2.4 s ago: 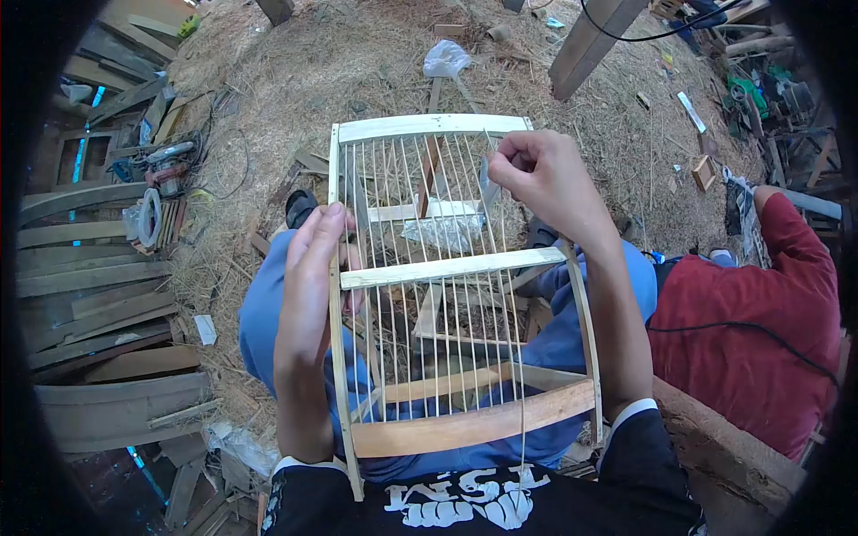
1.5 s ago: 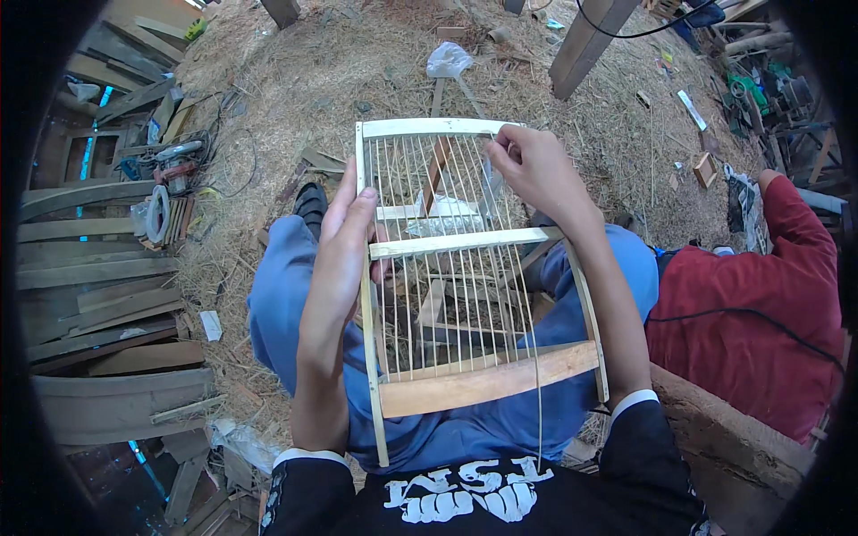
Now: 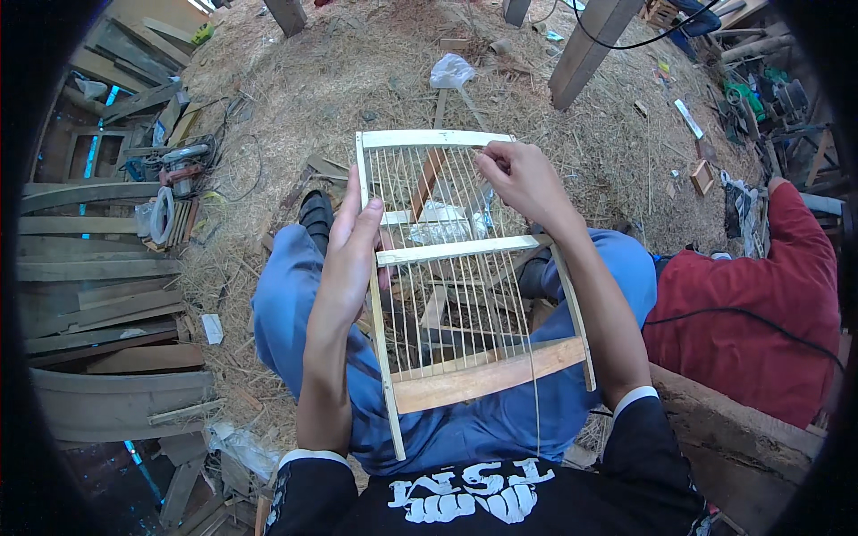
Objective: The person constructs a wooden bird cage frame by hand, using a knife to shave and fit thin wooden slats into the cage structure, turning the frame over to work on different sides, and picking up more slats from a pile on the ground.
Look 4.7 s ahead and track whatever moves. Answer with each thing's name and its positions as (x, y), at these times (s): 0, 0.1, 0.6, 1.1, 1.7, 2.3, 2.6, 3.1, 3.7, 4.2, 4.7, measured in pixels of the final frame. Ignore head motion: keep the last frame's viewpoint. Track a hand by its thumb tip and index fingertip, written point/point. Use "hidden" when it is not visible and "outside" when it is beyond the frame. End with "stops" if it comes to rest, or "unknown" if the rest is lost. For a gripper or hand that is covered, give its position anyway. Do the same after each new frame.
right hand: (482, 162)/(485, 168) (483, 163)/(486, 169) (481, 159)/(488, 170) (480, 161)/(489, 175) (471, 157)/(483, 174) (485, 163)/(478, 175) (485, 165)/(486, 176) (481, 182)/(488, 195) (475, 187)/(487, 201) (478, 176)/(484, 183) (472, 175)/(474, 179)

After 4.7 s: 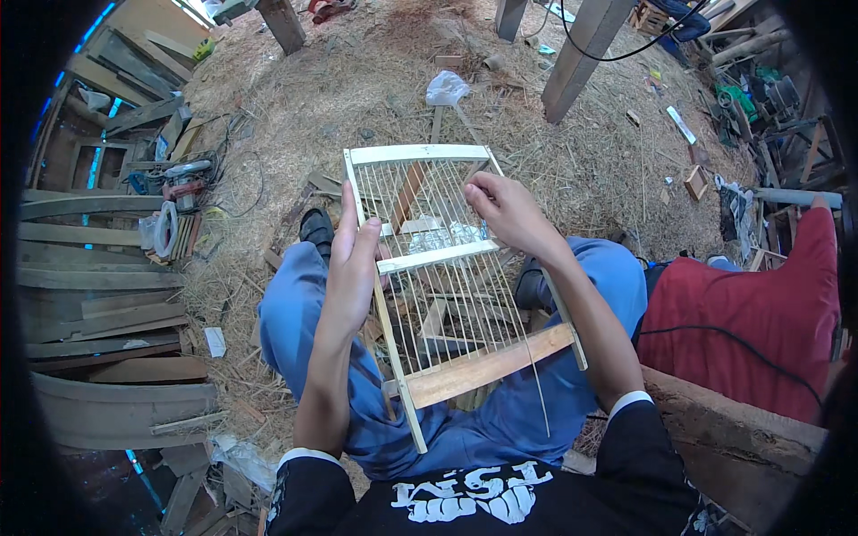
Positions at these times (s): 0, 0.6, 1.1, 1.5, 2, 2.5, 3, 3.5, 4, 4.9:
wooden bird cage frame: (453, 275) (453, 273) (455, 271) (433, 252) (385, 210) (410, 113) (418, 112) (449, 141) (485, 149) (463, 128)
thin bamboo slat: (513, 297) (512, 296) (516, 292) (498, 283) (459, 229) (463, 179) (466, 125) (496, 142) hidden hidden
left hand: (373, 218)/(348, 187) (372, 217)/(349, 187) (373, 217)/(349, 186) (340, 213)/(317, 182) (280, 215)/(253, 190) (349, 196)/(336, 187) (337, 197)/(356, 218) (365, 224)/(374, 246) (395, 229)/(402, 248) (390, 218)/(402, 234)
right hand: (467, 191)/(469, 194) (467, 194)/(470, 196) (464, 189)/(468, 189) (479, 191)/(482, 176) (473, 205)/(473, 197) (494, 162)/(491, 152) (507, 162)/(508, 146) (511, 139)/(533, 101) (539, 131)/(550, 105) (525, 133)/(534, 107)

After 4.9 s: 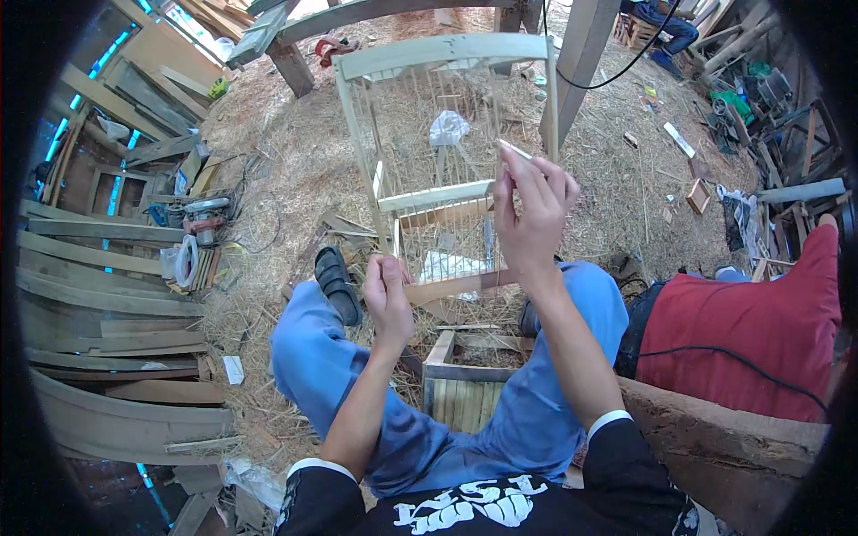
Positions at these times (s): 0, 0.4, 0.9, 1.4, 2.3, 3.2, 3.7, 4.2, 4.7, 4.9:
wooden bird cage frame: (449, 174) (398, 152) (360, 159) (352, 163) (350, 160) (352, 161) (352, 161) (367, 164) stops
thin bamboo slat: hidden (448, 155) (408, 153) (415, 154) (417, 151) (412, 156) (418, 155) (433, 165) (407, 161) (406, 163)
left hand: (387, 258)/(400, 271) (343, 245)/(363, 259) (321, 253)/(341, 265) (306, 274)/(328, 280) (305, 279)/(326, 281) (314, 274)/(330, 278) (329, 271)/(340, 278) (356, 255)/(359, 267) (329, 248)/(346, 255) (328, 248)/(346, 260)
right hand: (500, 175)/(505, 151) (460, 216)/(463, 195) (448, 235)/(447, 226) (445, 256)/(436, 234) (442, 254)/(436, 239) (446, 254)/(435, 237) (446, 255)/(436, 234) (456, 252)/(444, 245) (445, 240)/(444, 230) (443, 243)/(439, 235)

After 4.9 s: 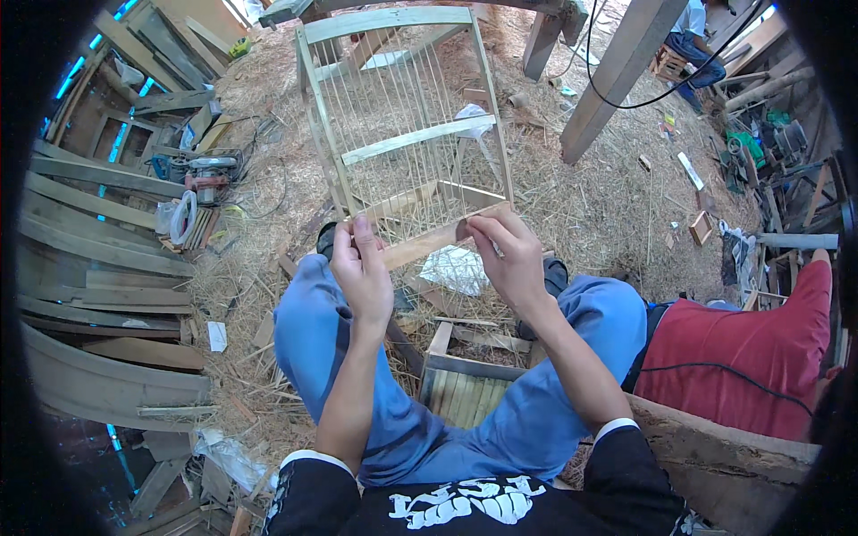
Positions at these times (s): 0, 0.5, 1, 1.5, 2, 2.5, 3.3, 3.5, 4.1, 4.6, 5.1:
wooden bird cage frame: (409, 137) (410, 140) (434, 148) (400, 130) (411, 126) (426, 135) (414, 133) (410, 138) (416, 136) (410, 168) (427, 182)
left hand: (360, 218)/(374, 233) (381, 224)/(382, 240) (400, 226)/(396, 238) (359, 221)/(378, 236) (377, 230)/(395, 242) (381, 226)/(391, 244) (375, 219)/(389, 235) (371, 219)/(387, 229) (381, 224)/(392, 239) (410, 217)/(392, 234) (429, 227)/(418, 235)
right hand: (476, 232)/(475, 222) (485, 244)/(477, 239) (489, 250)/(483, 247) (502, 204)/(504, 198) (536, 190)/(534, 186) (490, 230)/(481, 222) (521, 190)/(522, 188) (494, 207)/(492, 201) (488, 222)/(487, 222) (515, 204)/(510, 209) (491, 254)/(500, 250)

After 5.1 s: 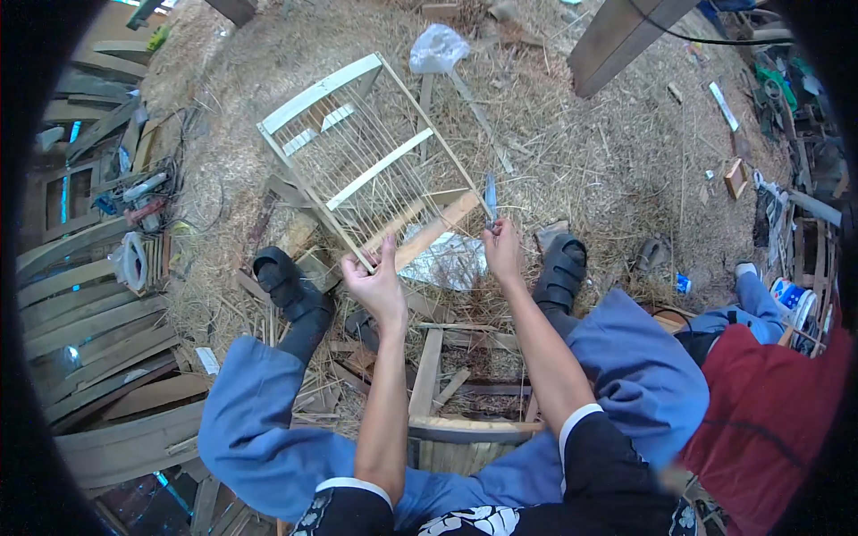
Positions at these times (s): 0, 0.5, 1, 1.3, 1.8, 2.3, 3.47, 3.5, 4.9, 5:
wooden bird cage frame: (369, 167) (341, 191) (188, 201) (270, 244) (394, 297) (410, 351) (334, 348) (333, 350) (331, 359) (332, 360)
knife with steel blade: (491, 204) (515, 199) outside outside outside outside outside outside outside outside
left hand: (383, 238)/(369, 251) (367, 251)/(359, 266) (243, 360)/(265, 350) (299, 367)/(316, 346) (340, 334)/(341, 329) (392, 288)/(379, 293) (279, 310)/(301, 311) (277, 311)/(300, 311) (340, 344)/(305, 327) (341, 344)/(307, 327)
right hand: (484, 231)/(495, 222) (503, 221)/(528, 205) (629, 223)/(558, 164) (577, 279)/(546, 221) (562, 230)/(519, 217) (552, 281)/(509, 279) (469, 343)/(480, 308) (467, 345)/(476, 305) (458, 360)/(462, 291) (458, 356)/(462, 290)

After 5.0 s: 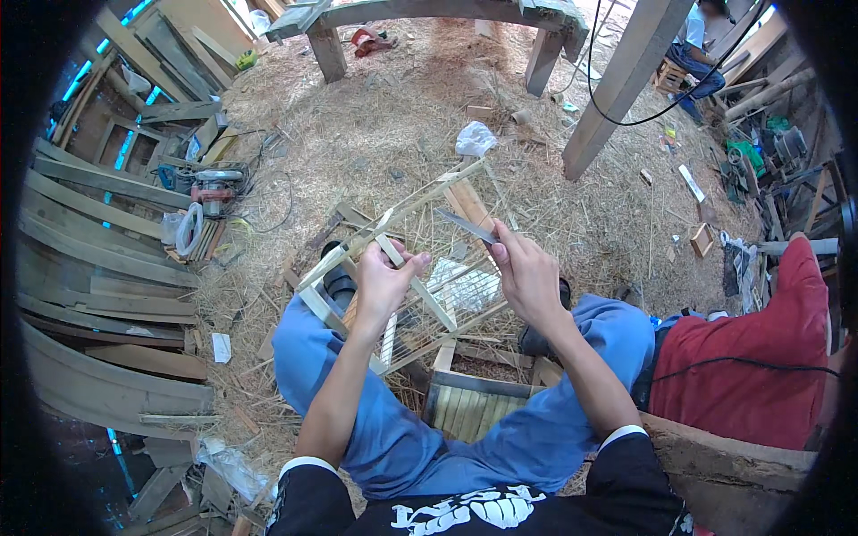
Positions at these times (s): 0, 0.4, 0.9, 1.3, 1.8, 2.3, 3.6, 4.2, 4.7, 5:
wooden bird cage frame: (413, 271) (412, 269) (413, 273) (416, 272) (451, 256) (481, 283) (473, 272) (434, 306) (419, 296) (417, 289)
knife with steel blade: (477, 232) (475, 233) (479, 240) (478, 231) (501, 217) (488, 259) (519, 213) (522, 234) (477, 258) (476, 258)
left hand: (426, 255)/(402, 249) (422, 247)/(404, 254) (429, 261)/(407, 264) (429, 252)/(409, 259) (415, 234)/(390, 235) (429, 237)/(433, 236) (459, 224)/(460, 200) (440, 229)/(442, 208) (432, 222)/(434, 202) (431, 221)/(433, 201)
right hand: (495, 247)/(497, 223) (497, 245)/(498, 232) (498, 250)/(494, 243) (493, 242)/(499, 239) (515, 232)/(524, 218) (466, 262)/(485, 234) (509, 249)/(525, 206) (531, 241)/(544, 236) (481, 272)/(502, 249) (484, 269)/(502, 246)

